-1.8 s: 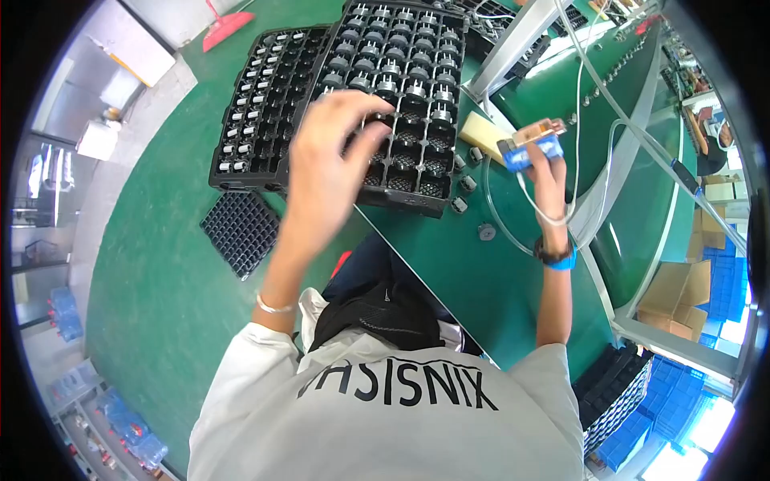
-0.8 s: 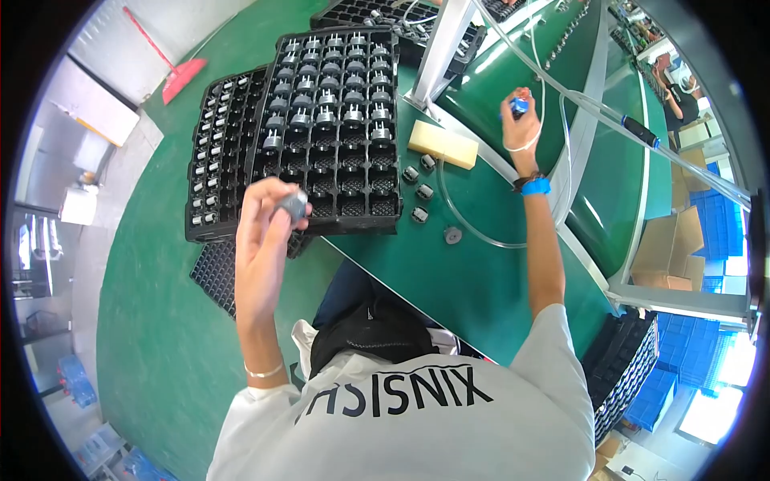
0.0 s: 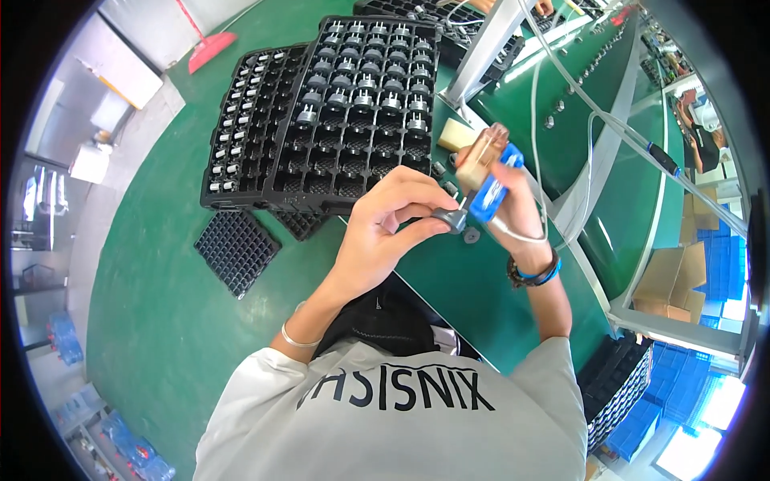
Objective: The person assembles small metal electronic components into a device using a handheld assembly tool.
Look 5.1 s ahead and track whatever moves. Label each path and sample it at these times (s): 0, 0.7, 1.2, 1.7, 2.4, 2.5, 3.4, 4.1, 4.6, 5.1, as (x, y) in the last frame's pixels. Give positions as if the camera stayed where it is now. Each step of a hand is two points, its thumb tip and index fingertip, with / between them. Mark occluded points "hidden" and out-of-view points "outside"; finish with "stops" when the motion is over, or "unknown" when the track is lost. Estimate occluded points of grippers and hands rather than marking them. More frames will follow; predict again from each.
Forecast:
grey plug insert with metal pins: (451, 219) hidden hidden hidden (551, 111) (551, 111) (551, 111) (551, 111) (551, 111) hidden
grey plug insert with metal pins: (307, 117) (309, 115) (304, 112) (323, 226) (461, 222) (467, 229) (470, 246) hidden hidden hidden
grey plug insert with metal pins: (416, 124) (416, 124) (416, 124) (416, 124) (416, 124) (416, 124) (416, 124) (424, 97) (430, 202) (534, 460)
left hand: (439, 231)/(450, 203) (308, 122)/(313, 108) (295, 114)/(296, 102) (313, 225)/(322, 204) (443, 233)/(448, 204) (450, 244)/(458, 213) (457, 253)/(463, 222) (416, 125)/(420, 115) (421, 201)/(428, 184) outside
right hand: (497, 158)/(467, 144) (502, 144)/(507, 132) (484, 143)/(494, 128) (544, 114)/(555, 113) (499, 152)/(469, 148) (499, 166)/(462, 162) (501, 207)/(470, 183) (478, 145)/(495, 124) (469, 145)/(490, 120) (555, 114)/(571, 118)

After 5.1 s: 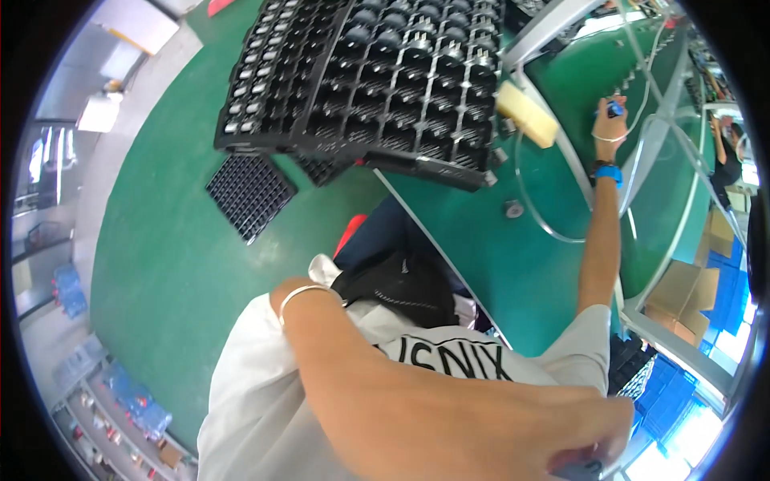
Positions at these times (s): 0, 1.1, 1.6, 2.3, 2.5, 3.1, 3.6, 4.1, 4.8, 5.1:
grey plug insert with metal pins: (580, 469) (538, 178) (538, 123) hidden hidden hidden hidden (658, 103) stops
grey plug insert with metal pins: (357, 36) (357, 36) (356, 34) (354, 32) (370, 29) (488, 117) (499, 143) (546, 143) hidden hidden
left hand: outside (511, 190)/(527, 158) (409, 64)/(413, 40) (343, 40)/(348, 25) (349, 40)/(350, 28) (457, 128)/(459, 98) (465, 156)/(469, 126) (509, 155)/(523, 132) (433, 66)/(443, 44) (348, 29)/(358, 18)
right hand: (601, 98)/(615, 106) (585, 151)/(539, 126) (544, 117)/(548, 106) (508, 120)/(542, 97) (524, 102)/(542, 95) (589, 101)/(598, 102) (590, 102)/(599, 104) (577, 111)/(542, 93) (558, 122)/(551, 110) (524, 119)/(537, 105)

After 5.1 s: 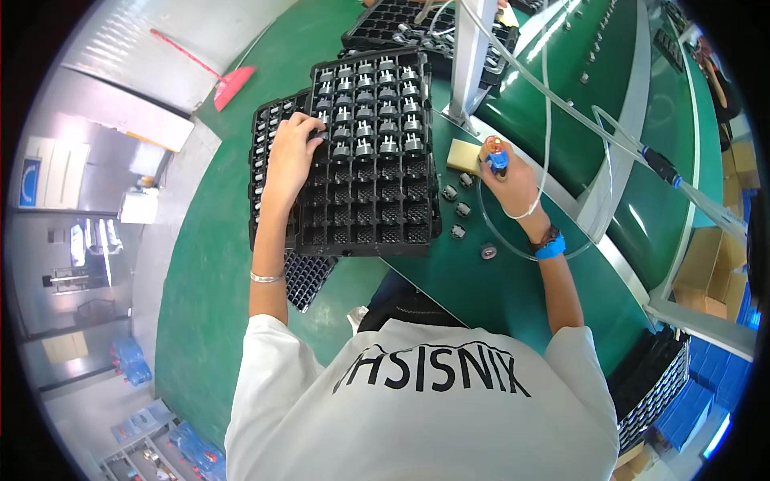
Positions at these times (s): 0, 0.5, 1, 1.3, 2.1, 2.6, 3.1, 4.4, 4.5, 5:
grey plug insert with metal pins: (320, 136) (312, 139) (345, 188) (388, 203) (450, 210) hidden hidden (573, 92) stops
grey plug insert with metal pins: (322, 118) (322, 118) (322, 118) (322, 118) (322, 118) (319, 119) (321, 133) (450, 228) (449, 236) hidden
left hand: (316, 140)/(320, 129) (303, 142)/(305, 129) (339, 193)/(337, 173) (384, 208)/(380, 186) (434, 218)/(429, 192) (320, 124)/(323, 112) (310, 136)/(313, 124) (445, 236)/(446, 213) (445, 238)/(444, 214) (321, 108)/(324, 95)
right hand: (485, 163)/(495, 143) (475, 169)/(499, 139) (553, 112)/(563, 104) (555, 117)/(565, 111) (485, 179)/(466, 167) (481, 161)/(495, 141) (491, 138)/(507, 126) (484, 180)/(455, 170) (484, 187)/(457, 175) (485, 160)/(497, 139)

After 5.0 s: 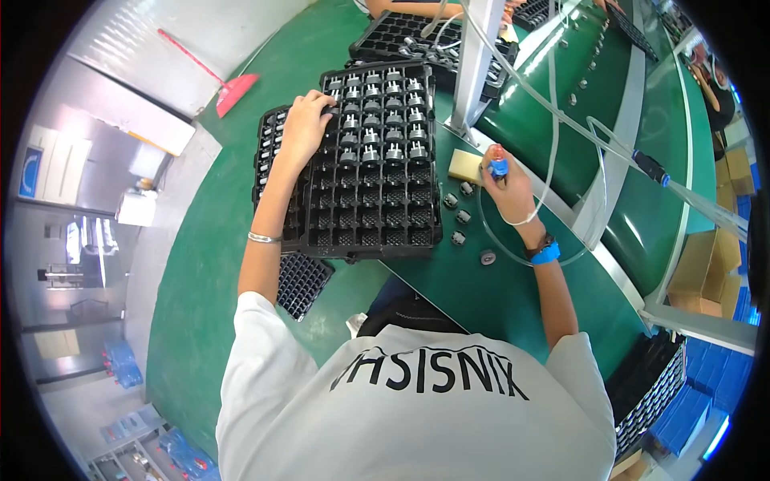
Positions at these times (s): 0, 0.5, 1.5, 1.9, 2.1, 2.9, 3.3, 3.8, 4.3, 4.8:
grey plug insert with metal pins: (330, 109) (333, 105) (445, 210) (454, 227) (458, 196) hidden hidden hidden (564, 120) (564, 120)
grey plug insert with metal pins: (333, 97) (333, 97) (333, 97) (333, 97) (333, 97) (328, 93) (329, 114) (410, 201) (461, 223) (470, 200)
left hand: (329, 116)/(332, 104) (328, 107)/(328, 102) (434, 224)/(435, 198) (446, 236)/(451, 212) (428, 200)/(425, 166) (327, 98)/(328, 87) (315, 118)/(321, 105) (401, 208)/(399, 186) (450, 230)/(454, 208) (434, 208)/(432, 170)
right hand: (486, 170)/(497, 150) (473, 176)/(496, 147) (503, 156)/(469, 147) (479, 189)/(455, 178) (487, 177)/(475, 158) (472, 179)/(496, 144) (520, 128)/(532, 122) (556, 119)/(567, 113) (486, 170)/(458, 163) (498, 186)/(486, 170)

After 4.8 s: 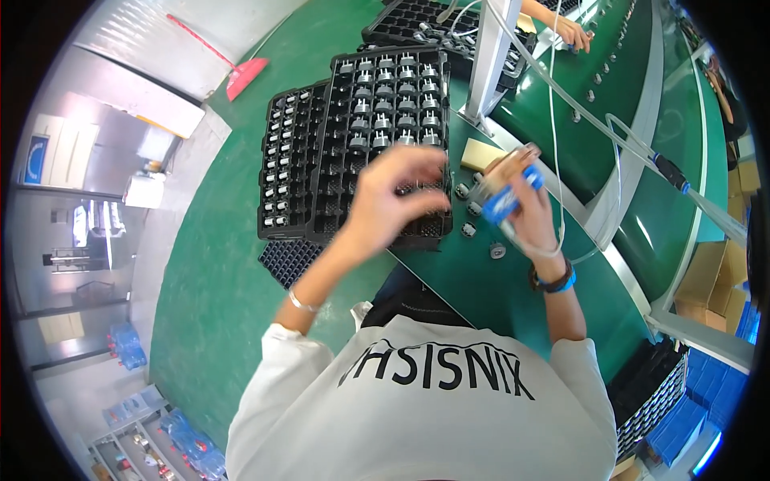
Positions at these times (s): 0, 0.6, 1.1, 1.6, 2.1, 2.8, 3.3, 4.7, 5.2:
grey plug insert with metal pins: (480, 194) hidden hidden hidden (574, 116) hidden hidden hidden hidden
grey plug insert with metal pins: (346, 69) (344, 67) (349, 88) (439, 195) (464, 221) hidden hidden (576, 118) hidden
grey plug insert with metal pins: (365, 78) (365, 78) (365, 78) (365, 78) (365, 78) (360, 65) (361, 75) (481, 178) hidden
left hand: (442, 200)/(441, 161) (340, 76)/(343, 66) (338, 88)/(345, 81) (428, 203)/(426, 179) (458, 228)/(460, 202) (360, 70)/(363, 62) (349, 71)/(361, 67) (450, 184)/(448, 150) (381, 68)/(382, 57)
right hand: (508, 180)/(497, 163) (495, 166)/(507, 146) (538, 123)/(547, 120) (541, 126)/(542, 120) (494, 183)/(465, 174) (484, 174)/(511, 143) (498, 142)/(515, 129) (504, 166)/(493, 156) (485, 171)/(507, 142)

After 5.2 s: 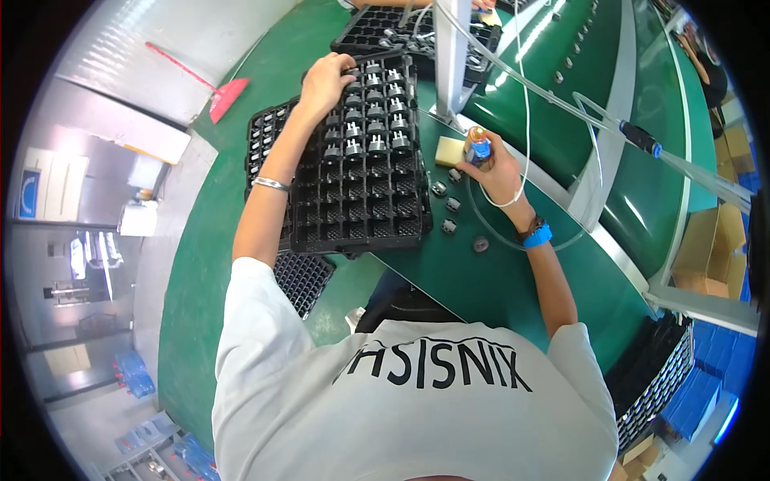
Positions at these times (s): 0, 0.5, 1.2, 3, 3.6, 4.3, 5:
grey plug insert with metal pins: (349, 71) (352, 65) (400, 243) hidden hidden hidden hidden
left hand: (353, 76)/(352, 66) (342, 64)/(346, 61) (382, 250)/(393, 228) (101, 421)/(107, 412) (86, 385)/(90, 373) (88, 394)/(88, 382) (72, 370)/(71, 357)
right hand: (463, 166)/(483, 135) (456, 169)/(480, 132) (461, 153)/(474, 141) (464, 151)/(479, 137) (460, 144)/(474, 131) (464, 146)/(477, 135) (473, 156)/(491, 131)

